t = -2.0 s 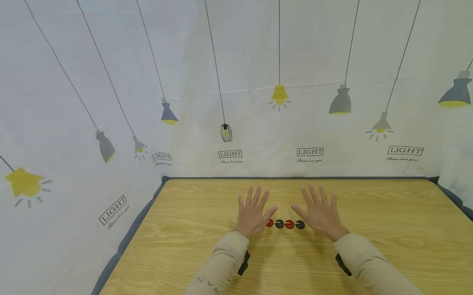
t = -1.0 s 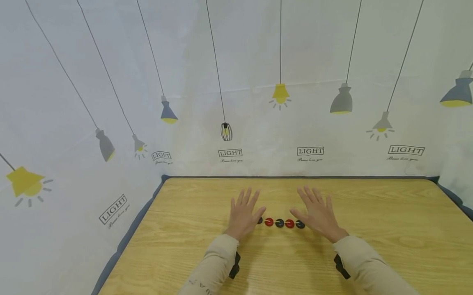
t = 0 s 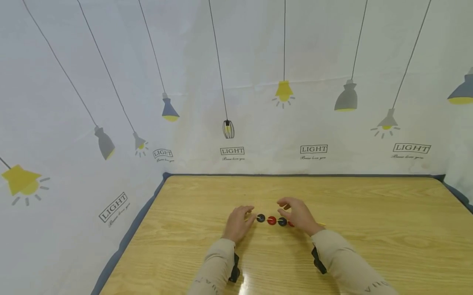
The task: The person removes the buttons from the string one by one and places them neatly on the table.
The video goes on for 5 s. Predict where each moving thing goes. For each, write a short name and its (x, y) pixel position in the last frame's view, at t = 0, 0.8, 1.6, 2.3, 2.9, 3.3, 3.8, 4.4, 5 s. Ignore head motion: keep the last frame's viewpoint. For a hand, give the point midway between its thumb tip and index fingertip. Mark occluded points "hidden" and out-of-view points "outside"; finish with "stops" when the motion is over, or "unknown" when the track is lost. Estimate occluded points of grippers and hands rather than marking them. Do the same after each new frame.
yellow string: (278, 220) (265, 218) (266, 219) (264, 218) (267, 217) (267, 215) (269, 215) stops
left hand: (255, 208) (256, 214) (256, 215) (254, 213) (257, 212) (259, 209) (260, 208) (260, 213) (265, 211)
right hand: (276, 204) (266, 214) (264, 217) (263, 217) (266, 213) stops

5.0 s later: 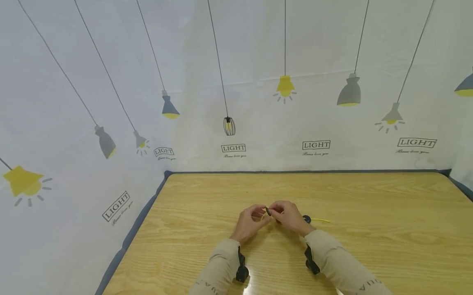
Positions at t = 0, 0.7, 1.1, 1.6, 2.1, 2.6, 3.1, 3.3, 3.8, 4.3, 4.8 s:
black button: (268, 211) (268, 212) (264, 212) (256, 211) (249, 211) stops
left hand: (267, 208) (270, 208) (266, 208) (258, 207) (252, 207) (251, 207) (251, 210) (251, 210) (251, 210) (251, 208) (265, 208)

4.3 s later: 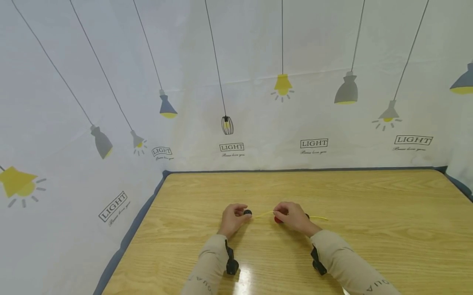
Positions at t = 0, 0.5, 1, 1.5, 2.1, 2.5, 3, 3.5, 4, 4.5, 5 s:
left hand: (250, 207) (264, 207) (269, 210) (267, 207) (264, 212) (270, 210) stops
right hand: (272, 209) (270, 208) (271, 209) (274, 211) (277, 211) (275, 210) (275, 211) (277, 212) (277, 213) (277, 216) (278, 217)

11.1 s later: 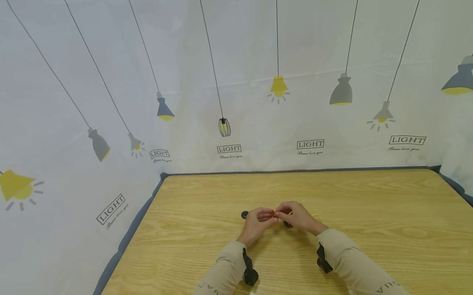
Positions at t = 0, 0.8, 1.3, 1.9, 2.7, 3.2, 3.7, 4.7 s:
red button: (275, 215) (261, 213) (248, 213) (238, 214) (236, 214) (236, 213) (237, 215) hidden
left hand: (274, 211) (263, 211) (249, 210) (240, 211) (239, 210) (239, 210) (238, 211) (244, 205)

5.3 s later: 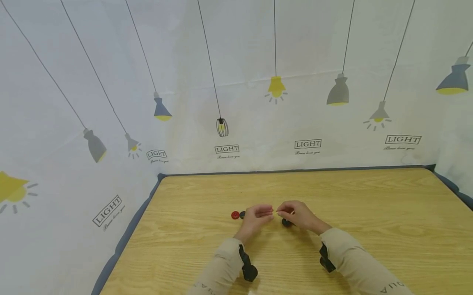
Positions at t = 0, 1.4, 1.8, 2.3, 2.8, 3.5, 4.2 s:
left hand: (271, 208) (268, 210) (270, 210) (277, 213) (279, 215) (277, 213) (276, 212)

